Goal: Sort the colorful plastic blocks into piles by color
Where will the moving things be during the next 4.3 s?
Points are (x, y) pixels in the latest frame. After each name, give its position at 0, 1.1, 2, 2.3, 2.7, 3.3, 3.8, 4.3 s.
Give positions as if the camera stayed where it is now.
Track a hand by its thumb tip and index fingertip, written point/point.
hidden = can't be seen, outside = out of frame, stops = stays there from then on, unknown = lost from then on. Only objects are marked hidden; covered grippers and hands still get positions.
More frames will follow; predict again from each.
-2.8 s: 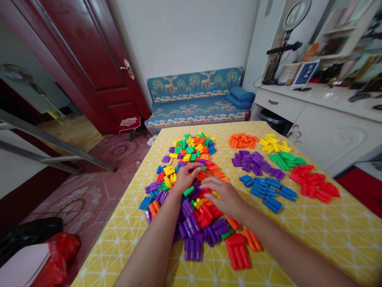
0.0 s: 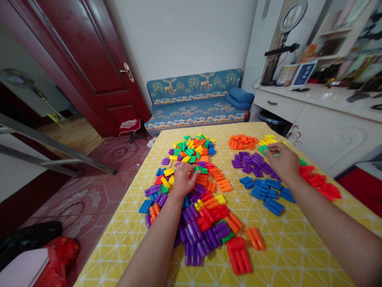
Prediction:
green plastic block: (198, 169) (201, 171) (279, 151) (274, 154) (274, 154) hidden hidden hidden
left hand: (199, 171)/(199, 168) (199, 175)/(202, 164) (199, 174)/(202, 172) (199, 173)/(202, 172) (194, 167)/(197, 167) (186, 159)/(187, 155) (193, 165)/(195, 149) (189, 163)/(196, 157)
right hand: (264, 152)/(267, 149) (207, 178)/(202, 164) (282, 149)/(284, 150) (280, 152)/(282, 155) (244, 157)/(241, 156) (214, 180)/(210, 180) stops

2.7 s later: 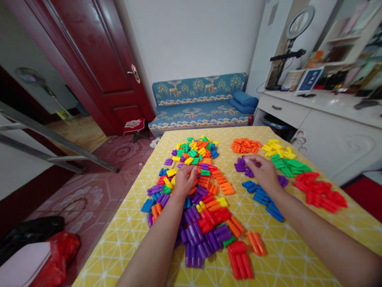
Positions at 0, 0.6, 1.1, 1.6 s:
left hand: (197, 168)/(199, 169) (189, 160)/(191, 157) (195, 166)/(198, 150) (192, 165)/(199, 159)
right hand: (247, 160)/(244, 160) (216, 182)/(212, 182) stops

